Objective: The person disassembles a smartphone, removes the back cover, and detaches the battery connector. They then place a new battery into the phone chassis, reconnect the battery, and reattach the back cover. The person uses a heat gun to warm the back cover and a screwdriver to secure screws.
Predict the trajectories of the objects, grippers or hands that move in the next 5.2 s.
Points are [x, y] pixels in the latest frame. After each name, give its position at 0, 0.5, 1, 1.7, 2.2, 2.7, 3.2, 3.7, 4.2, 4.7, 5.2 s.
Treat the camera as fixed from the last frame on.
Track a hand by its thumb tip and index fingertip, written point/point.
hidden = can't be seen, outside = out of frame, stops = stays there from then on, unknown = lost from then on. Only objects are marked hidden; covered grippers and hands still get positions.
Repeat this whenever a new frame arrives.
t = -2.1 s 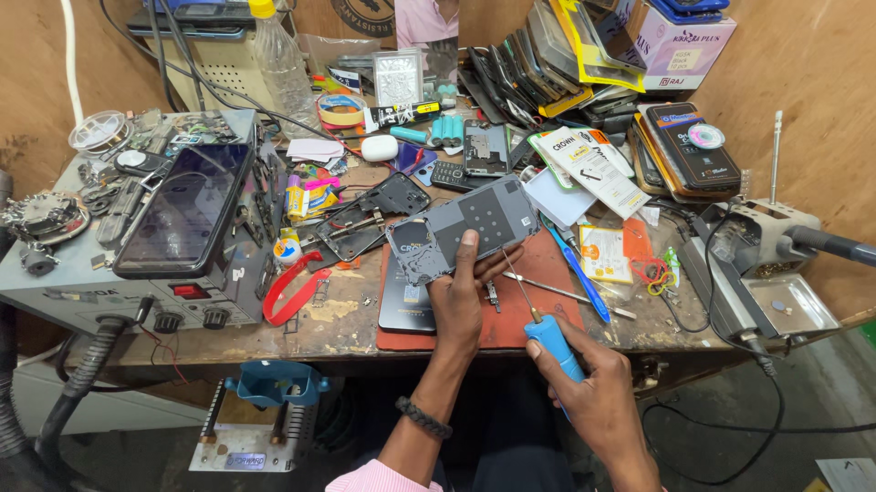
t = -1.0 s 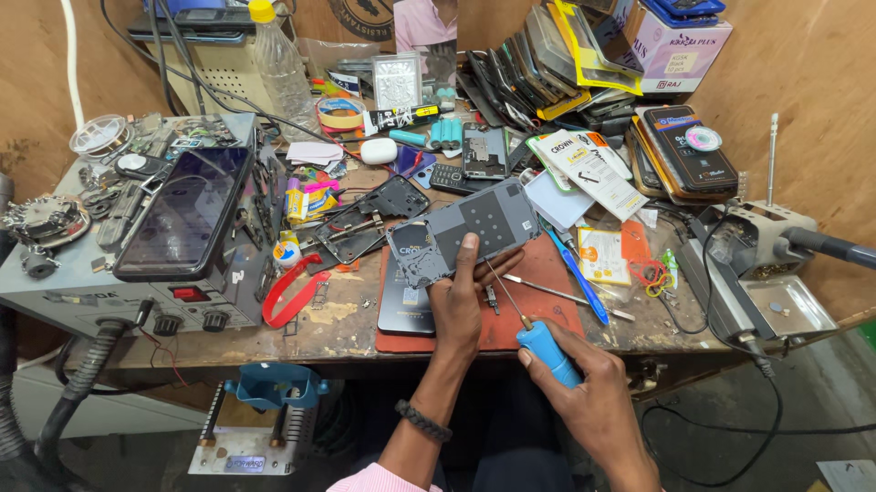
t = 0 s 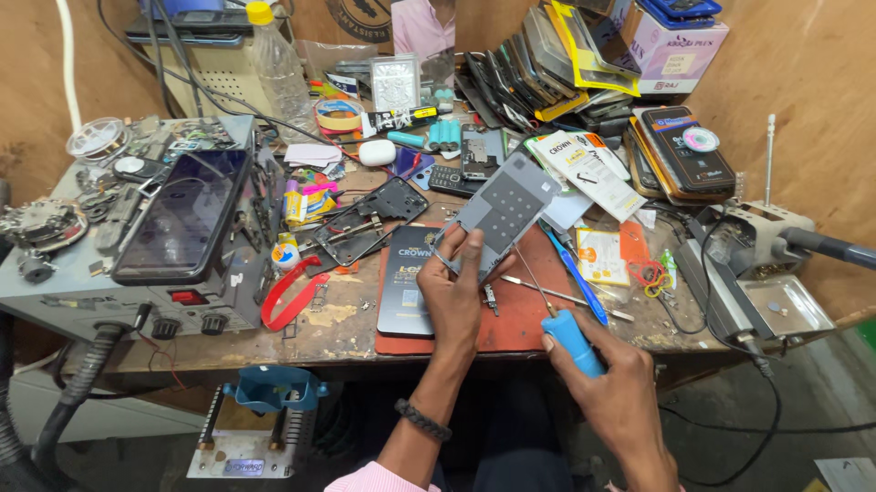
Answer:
grey phone back cover: [497, 217] [499, 214] [498, 214] [499, 214] [499, 213] [499, 213] [502, 215] [521, 223] stops
blue rotary tool with thin metal rod: [568, 338] [569, 335] [565, 341] [562, 347] [559, 347] [556, 350] [558, 349] [557, 341] stops
left hand: [473, 237]/[481, 222] [476, 237]/[482, 223] [476, 237]/[480, 223] [476, 237]/[480, 222] [476, 237]/[479, 223] [476, 238]/[479, 223] [477, 238]/[481, 227] [469, 243]/[489, 225] [475, 241]/[495, 226] [487, 243]/[500, 227] [489, 246]/[500, 230]
right hand: [550, 344]/[573, 308] [553, 342]/[574, 307] [546, 351]/[565, 315] [543, 358]/[558, 317] [542, 359]/[558, 319] [539, 365]/[556, 323] [539, 361]/[557, 321] [538, 349]/[555, 314] [540, 347]/[557, 312] [533, 346]/[549, 304] [537, 347]/[552, 307]

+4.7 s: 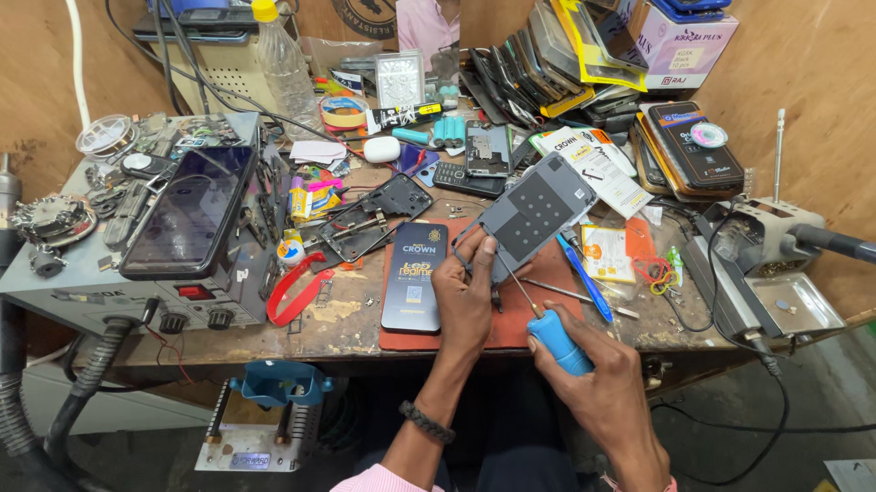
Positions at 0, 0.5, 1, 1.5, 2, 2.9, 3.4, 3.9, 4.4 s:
grey phone back cover: [524, 220] [527, 220] [525, 218] [522, 216] [510, 222] [507, 213] stops
blue rotary tool with thin metal rod: [554, 336] [558, 338] [558, 337] [554, 343] [563, 337] [576, 350] [580, 355] stops
left hand: [488, 240]/[502, 224] [491, 243]/[502, 227] [487, 242]/[499, 224] [487, 240]/[498, 224] [502, 249]/[449, 201] [494, 240]/[492, 221] [484, 241]/[485, 225] [482, 241]/[483, 224] [490, 239]/[488, 220]
right hand: [535, 343]/[551, 301] [540, 344]/[555, 304] [539, 344]/[556, 302] [537, 350]/[554, 312] [544, 344]/[556, 315] [556, 357]/[575, 315] [561, 363]/[577, 323] stops

